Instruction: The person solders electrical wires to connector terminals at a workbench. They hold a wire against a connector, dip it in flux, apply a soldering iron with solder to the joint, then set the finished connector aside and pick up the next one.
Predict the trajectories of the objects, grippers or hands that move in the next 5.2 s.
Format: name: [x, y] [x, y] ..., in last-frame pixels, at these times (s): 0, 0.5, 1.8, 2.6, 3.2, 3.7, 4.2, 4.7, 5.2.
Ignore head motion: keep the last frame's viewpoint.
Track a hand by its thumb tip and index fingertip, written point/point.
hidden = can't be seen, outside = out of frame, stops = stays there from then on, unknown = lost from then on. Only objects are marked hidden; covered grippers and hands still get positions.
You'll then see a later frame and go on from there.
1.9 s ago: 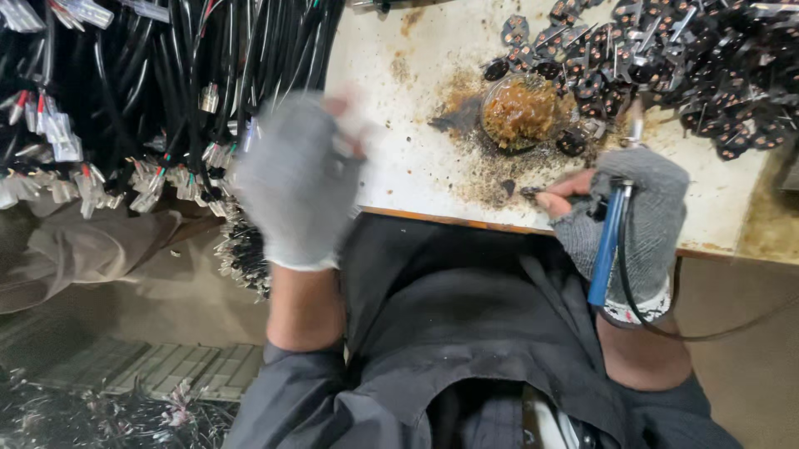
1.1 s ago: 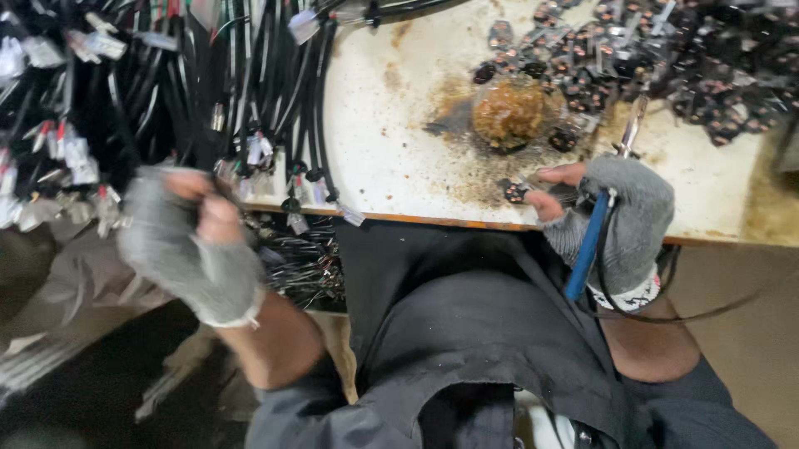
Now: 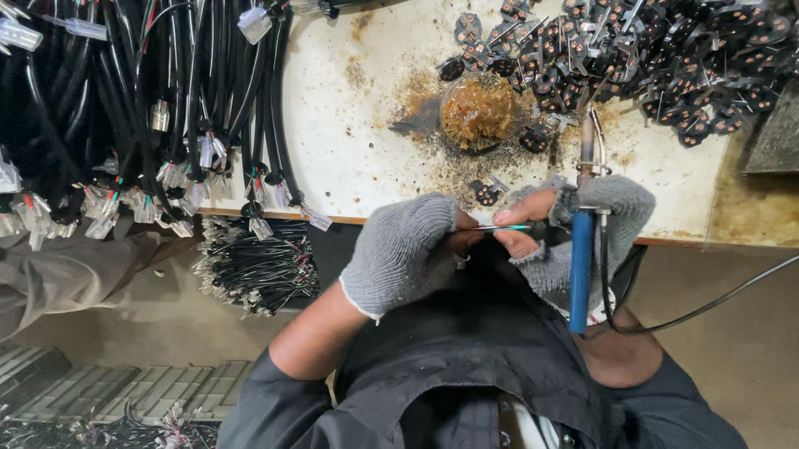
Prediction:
blue-handled soldering iron: [584, 218] [581, 220] [579, 224] [546, 211] [568, 249] [558, 279] [548, 287] stops
black cable with coloured wires: [474, 229] [468, 235] [461, 238] [408, 149] [461, 220] [464, 214] [472, 212] stops
left hand: [472, 246]/[470, 232] [478, 247]/[477, 231] [484, 238]/[468, 232] [438, 150]/[417, 147] [466, 236]/[457, 209] [469, 231]/[460, 211] [471, 230]/[458, 212] [469, 229]/[462, 206] [472, 231]/[463, 206]
right hand: [495, 224]/[512, 221] [494, 240]/[522, 230] [498, 244]/[512, 233] [482, 203]/[513, 190] [529, 273]/[538, 236] [519, 276]/[527, 247] [518, 276]/[519, 256] [517, 277]/[516, 257] [520, 278]/[522, 253]

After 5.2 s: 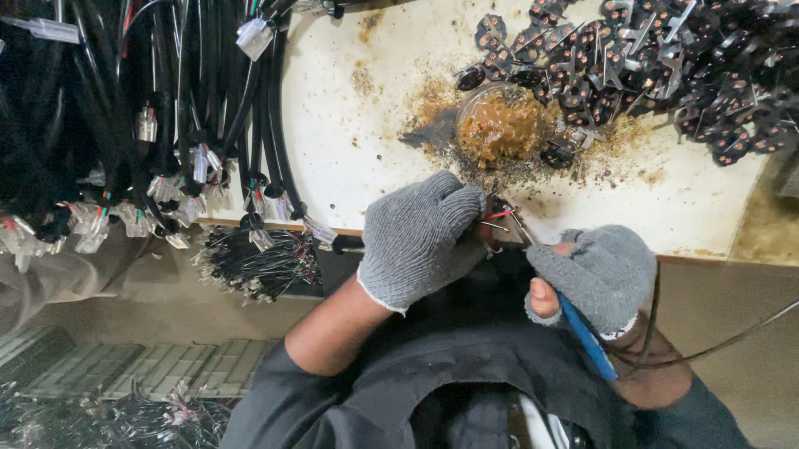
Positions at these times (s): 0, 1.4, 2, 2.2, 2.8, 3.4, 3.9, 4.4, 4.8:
blue-handled soldering iron: [558, 292] [560, 294] [564, 284] [590, 264] [589, 233] [591, 238] [599, 246] [585, 238] [582, 233]
black cable with coloured wires: [486, 220] [484, 221] [485, 222] [484, 222] [482, 223] [484, 249] stops
left hand: [481, 238]/[474, 215] [483, 238]/[473, 215] [475, 242]/[473, 213] [482, 234]/[474, 214] [482, 237]/[468, 217] [484, 257]/[479, 240] [486, 247]/[480, 240] [477, 257]/[471, 240] [481, 262]/[474, 244]
right hand: [528, 283]/[531, 258] [528, 278]/[535, 259] [530, 279]/[540, 262] [549, 258]/[558, 225] [516, 219]/[587, 208] [503, 245]/[516, 235] [515, 240]/[519, 233] [502, 242]/[512, 234] [506, 251]/[582, 215]

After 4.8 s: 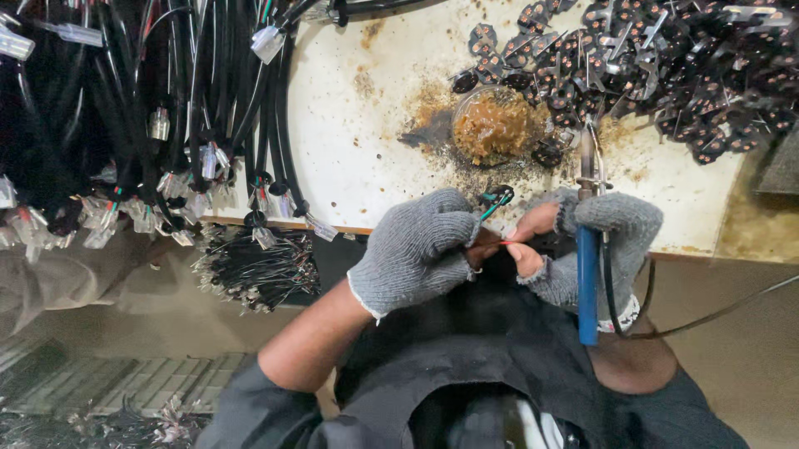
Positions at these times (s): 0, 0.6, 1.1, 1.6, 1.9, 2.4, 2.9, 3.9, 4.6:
blue-handled soldering iron: [587, 232] [599, 237] [602, 233] [609, 249] [599, 259] [555, 237] [551, 240] [558, 298] [544, 300]
black cable with coloured wires: [489, 244] [476, 247] [414, 162] [437, 251] [472, 275] [480, 225] stops
black round connector: [501, 195] [479, 191] [422, 95] [470, 197] [516, 234] [488, 210] stops
left hand: [486, 261]/[479, 242] [486, 251]/[467, 252] [447, 163]/[429, 160] [453, 266]/[443, 260] [495, 305]/[480, 292] [474, 250]/[464, 235] [480, 259]/[475, 222] [482, 237]/[468, 228] [482, 228]/[469, 224]
right hand: [511, 251]/[586, 214] [518, 242]/[565, 216] [518, 239]/[564, 228] [520, 239]/[539, 210] [516, 260]/[517, 225] [497, 229]/[525, 221] [495, 239]/[507, 220] [529, 286]/[527, 267] [517, 292]/[516, 272]

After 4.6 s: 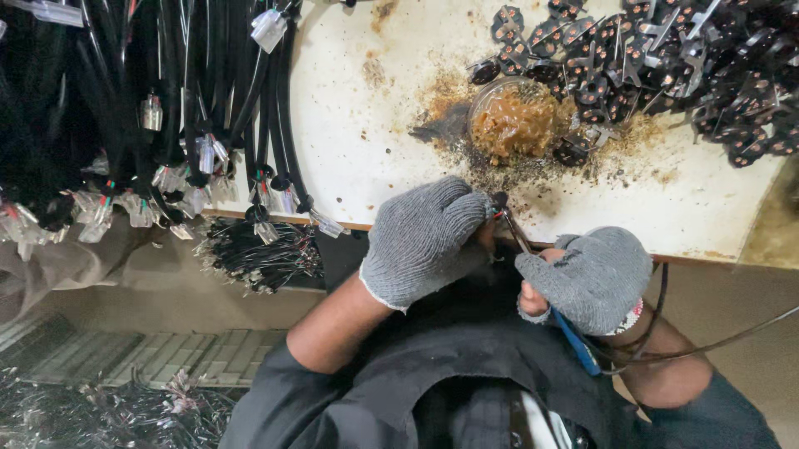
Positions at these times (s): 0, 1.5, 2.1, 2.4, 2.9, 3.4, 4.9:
blue-handled soldering iron: [549, 297] [570, 293] [577, 244] [588, 255] [565, 255] [625, 242] [611, 266]
black cable with coloured wires: [489, 218] [491, 221] [491, 220] [491, 220] [488, 222] [464, 151] [344, 3]
black round connector: [499, 201] [498, 206] [499, 204] [499, 205] [500, 208] [607, 49] hidden
left hand: [489, 224]/[476, 219] [489, 249]/[476, 229] [488, 247]/[481, 226] [488, 245]/[484, 222] [480, 258]/[485, 224] [419, 176]/[443, 123] [478, 266]/[493, 244]
right hand: [522, 287]/[522, 267] [534, 285]/[549, 266] [519, 228]/[525, 221] [527, 232]/[527, 213] [549, 235]/[517, 218] [537, 230]/[542, 212] [542, 241]/[535, 238]

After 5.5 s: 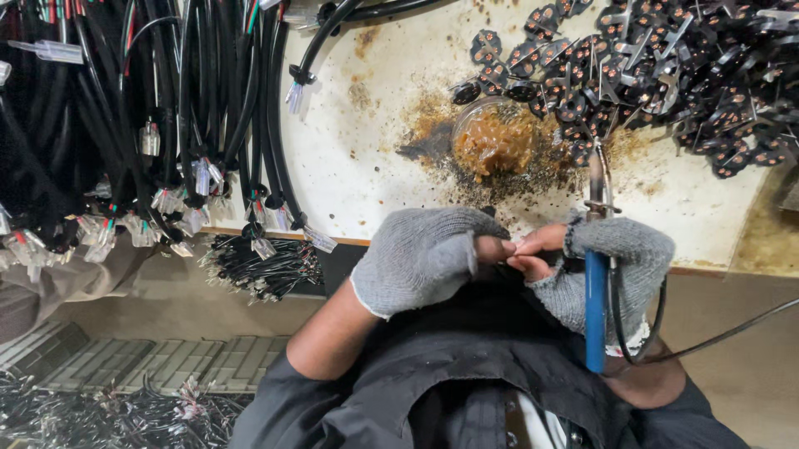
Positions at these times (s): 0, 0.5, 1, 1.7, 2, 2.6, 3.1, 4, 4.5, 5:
blue-handled soldering iron: [597, 256] [597, 272] [590, 261] [562, 239] [552, 255] [626, 258] [587, 269] [614, 276] [602, 267] [601, 269]
black cable with coloured wires: [275, 127] [275, 127] [275, 127] [275, 127] [265, 134] [452, 273] [487, 270] [478, 273] [471, 269] [472, 267]
black round connector: [509, 253] [502, 264] [490, 234] [497, 218] [491, 228] [500, 223] stops
left hand: [488, 270]/[501, 249] [493, 279]/[486, 251] [480, 248]/[484, 239] [287, 153]/[248, 140] [284, 141]/[256, 135] [427, 300]/[412, 276] [496, 304]/[490, 257] [495, 282]/[481, 272] [496, 279]/[482, 269] [487, 283]/[483, 265]
right hand: [512, 251]/[525, 244] [520, 278]/[527, 271] [533, 254]/[556, 242] [494, 234]/[535, 230] [492, 245]/[515, 241] [538, 272]/[550, 244] [504, 286]/[511, 265] [522, 292]/[530, 269] [513, 279]/[524, 262] [516, 279]/[525, 263]

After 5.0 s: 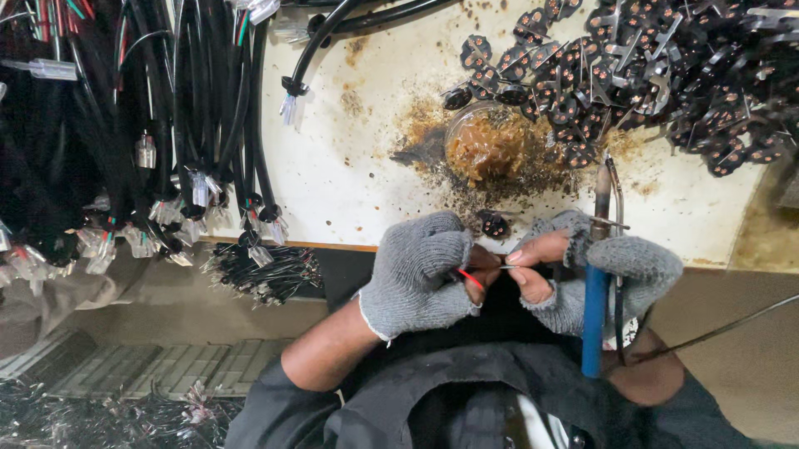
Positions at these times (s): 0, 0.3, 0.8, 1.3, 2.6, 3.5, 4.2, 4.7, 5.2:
blue-handled soldering iron: [597, 268] [615, 260] [610, 267] [602, 263] [551, 249] [554, 305] [550, 303] [542, 306] [559, 303]
black cable with coloured wires: [467, 271] [465, 267] [466, 273] [464, 270] [458, 251] [472, 243] stops
left hand: [484, 284]/[479, 268] [489, 277]/[482, 267] [486, 278]/[481, 271] [492, 278]/[478, 269] [464, 260]/[456, 242] [469, 254]/[462, 234] [471, 254]/[459, 233] [475, 253]/[460, 237] [475, 259]/[466, 234]
right hand: [513, 280]/[521, 263] [526, 271]/[531, 246] [522, 273]/[528, 259] [514, 271]/[520, 261] [490, 234]/[506, 229] [529, 298]/[526, 276] [519, 297]/[525, 276] [529, 311]/[521, 284] [529, 289]/[544, 274]

